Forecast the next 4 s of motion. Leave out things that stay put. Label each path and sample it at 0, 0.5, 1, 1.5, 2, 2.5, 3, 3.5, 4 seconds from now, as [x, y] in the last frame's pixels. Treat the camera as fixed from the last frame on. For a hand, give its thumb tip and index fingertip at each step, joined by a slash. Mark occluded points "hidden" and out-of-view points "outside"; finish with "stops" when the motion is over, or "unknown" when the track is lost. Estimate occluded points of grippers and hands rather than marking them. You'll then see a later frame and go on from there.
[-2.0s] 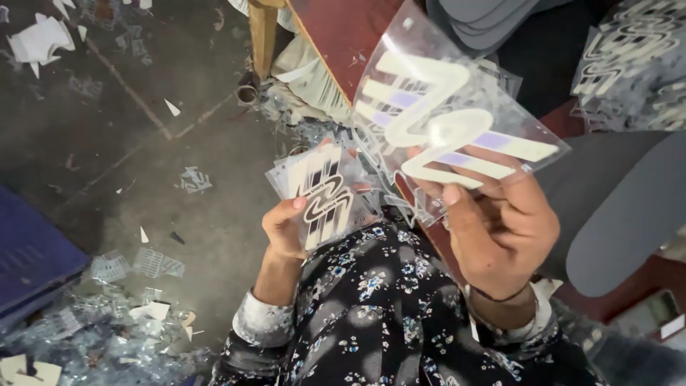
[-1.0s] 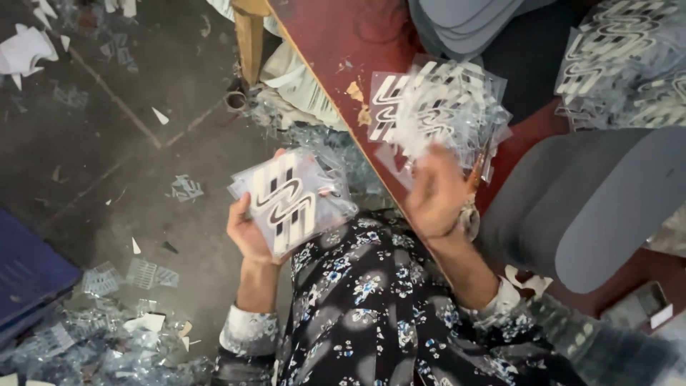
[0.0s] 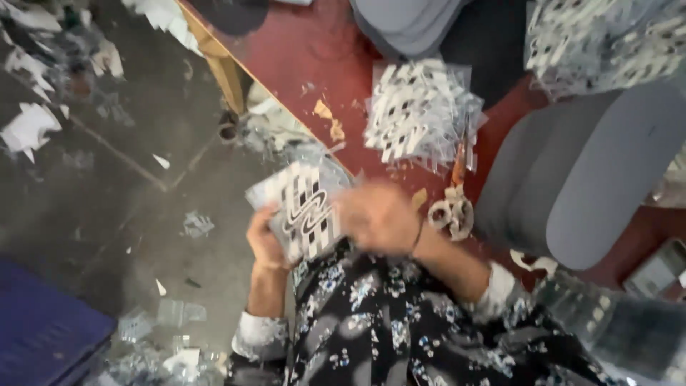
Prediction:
stack of printed clear plastic decals: [302, 209] [304, 223] [314, 213] [331, 233] [333, 228] [307, 197] [297, 214] [310, 201] [304, 215]
left hand: [267, 206]/[296, 182] [260, 231]/[278, 197] [288, 218]/[311, 176] [301, 236]/[328, 217] [308, 221]/[317, 218] [287, 200]/[315, 193] [239, 211]/[269, 192] [270, 208]/[299, 167] [249, 221]/[284, 184]
right hand: [349, 224]/[338, 206] [361, 169]/[372, 132] [318, 288]/[319, 220] [348, 258]/[331, 182] [346, 167]/[345, 167] [339, 206]/[339, 199] [350, 148]/[383, 107] [351, 197]/[347, 188] [384, 128]/[383, 122]

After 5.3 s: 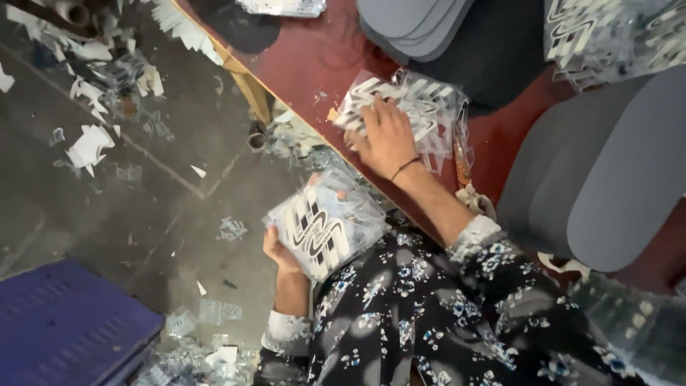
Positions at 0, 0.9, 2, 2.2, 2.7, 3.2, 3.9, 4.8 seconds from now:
stack of printed clear plastic decals: [324, 225] [310, 224] [320, 219] [316, 225] [312, 221] [305, 223] [313, 231] [307, 216]
clear printed decal sheet: hidden hidden [432, 90] [432, 90] [432, 90] [432, 90] [434, 107] [457, 99]
left hand: [271, 228]/[295, 205] [264, 230]/[298, 199] [280, 227]/[307, 201] [270, 229]/[292, 206] [267, 220]/[296, 202] [260, 225]/[289, 205] [254, 236]/[283, 207] [259, 217]/[288, 200]
right hand: [348, 135]/[369, 104] [341, 198]/[340, 170] [363, 148]/[367, 148] [389, 110]/[391, 100] [448, 126]/[448, 117] [397, 207]/[383, 179] [416, 129]/[411, 113] [505, 93]/[511, 87]

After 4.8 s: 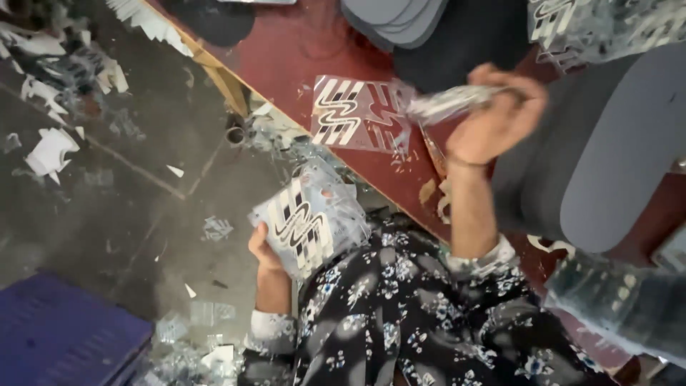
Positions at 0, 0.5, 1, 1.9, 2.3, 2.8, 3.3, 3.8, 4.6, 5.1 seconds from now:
stack of printed clear plastic decals: [308, 223] [280, 201] [263, 193] [308, 132] [317, 149] [285, 144] [246, 176] [275, 290] [283, 327] [207, 293]
scissors with cloth-wrapped handles: [442, 177] [442, 177] [442, 177] [442, 177] [442, 177] [421, 185] [343, 253] [334, 258] [346, 273] [320, 336]
clear printed decal sheet: [359, 114] [359, 114] [330, 132] hidden hidden hidden hidden hidden hidden hidden
left hand: [261, 229]/[288, 207] [238, 215]/[265, 193] [221, 187]/[255, 170] [313, 156]/[304, 105] [298, 164]/[316, 144] [270, 156]/[274, 136] [226, 191]/[216, 165] [242, 331]/[250, 290] [265, 351]/[270, 323] [204, 299]/[190, 285]
right hand: [503, 92]/[509, 86] [282, 254]/[272, 234] [319, 172]/[315, 156] [331, 146]/[322, 138] [324, 158]/[322, 127] [419, 214]/[435, 201] [365, 307]/[343, 273] [350, 274]/[316, 224] [343, 291]/[336, 277] [361, 370]/[335, 340]

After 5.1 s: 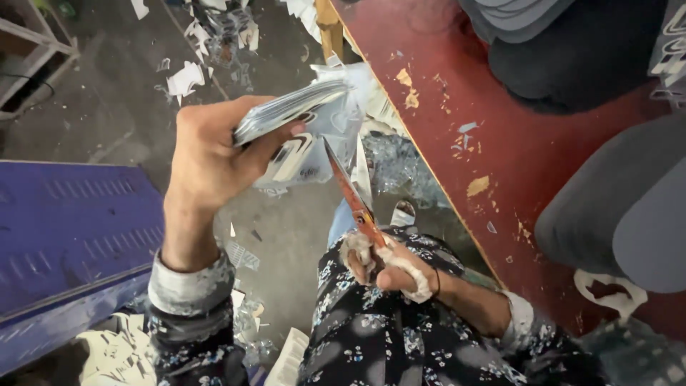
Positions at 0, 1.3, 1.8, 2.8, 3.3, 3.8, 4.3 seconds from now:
stack of printed clear plastic decals: [300, 120] [315, 49] [348, 71] [390, 202] [395, 214] [342, 128] [301, 113]
scissors with cloth-wrapped handles: [368, 223] [361, 132] [367, 130] [417, 251] [419, 261] [436, 260] [377, 209]
left hand: [295, 125]/[293, 103] [295, 51]/[295, 35] [326, 78]/[330, 66] [353, 213]/[368, 189] [360, 238]/[371, 199] [336, 127]/[330, 115] [294, 105]/[281, 82]
right hand: [389, 282]/[368, 262] [343, 183]/[357, 151] [349, 179]/[357, 140] [390, 282]/[391, 244] [396, 295]/[395, 240] [445, 288]/[420, 283] [387, 270]/[355, 216]

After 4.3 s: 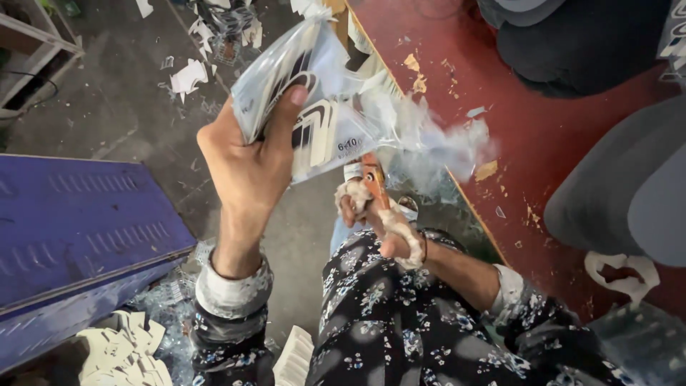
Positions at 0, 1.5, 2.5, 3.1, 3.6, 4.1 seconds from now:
stack of printed clear plastic decals: [303, 102] [323, 132] [366, 140] [307, 93] [332, 34] outside
scissors with cloth-wrapped handles: [375, 191] [375, 220] [394, 219] [409, 188] [501, 146] [503, 160]
left hand: [297, 94]/[284, 72] [300, 137]/[294, 105] [344, 150]/[338, 116] [302, 86]/[292, 70] [301, 271]/[295, 276] outside
right hand: [385, 255]/[354, 205] [356, 259]/[356, 237] [365, 249]/[371, 223] [413, 204]/[396, 209] [471, 150]/[493, 156] [489, 175]/[516, 168]

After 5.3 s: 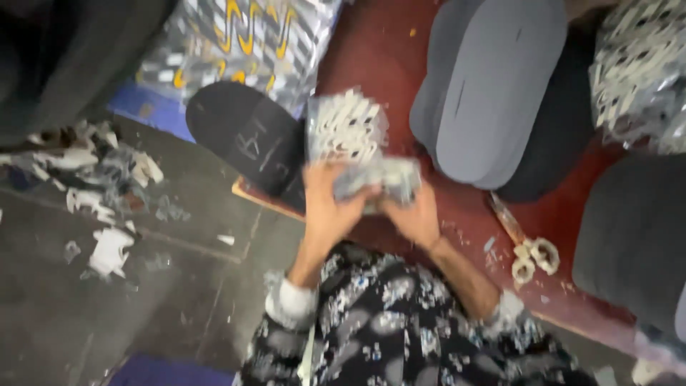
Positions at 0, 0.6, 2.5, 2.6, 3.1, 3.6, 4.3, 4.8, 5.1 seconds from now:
stack of printed clear plastic decals: [377, 180] [387, 220] [373, 107] stops
small stack of printed plastic decals: [346, 127] [392, 212] hidden hidden hidden hidden hidden hidden hidden
loose bunch of printed plastic decals: [640, 75] [640, 75] [640, 75] [640, 75] [652, 100] [618, 151] [551, 255] stops
clear printed decal sheet: hidden hidden hidden hidden hidden hidden [461, 278] [461, 292] [448, 315]
left hand: [375, 189]/[354, 168] [392, 236]/[342, 178] unknown
right hand: [379, 201]/[385, 170] [385, 220]/[444, 160] [660, 123]/[651, 72] [645, 124]/[627, 77] [664, 80]/[654, 58] unknown

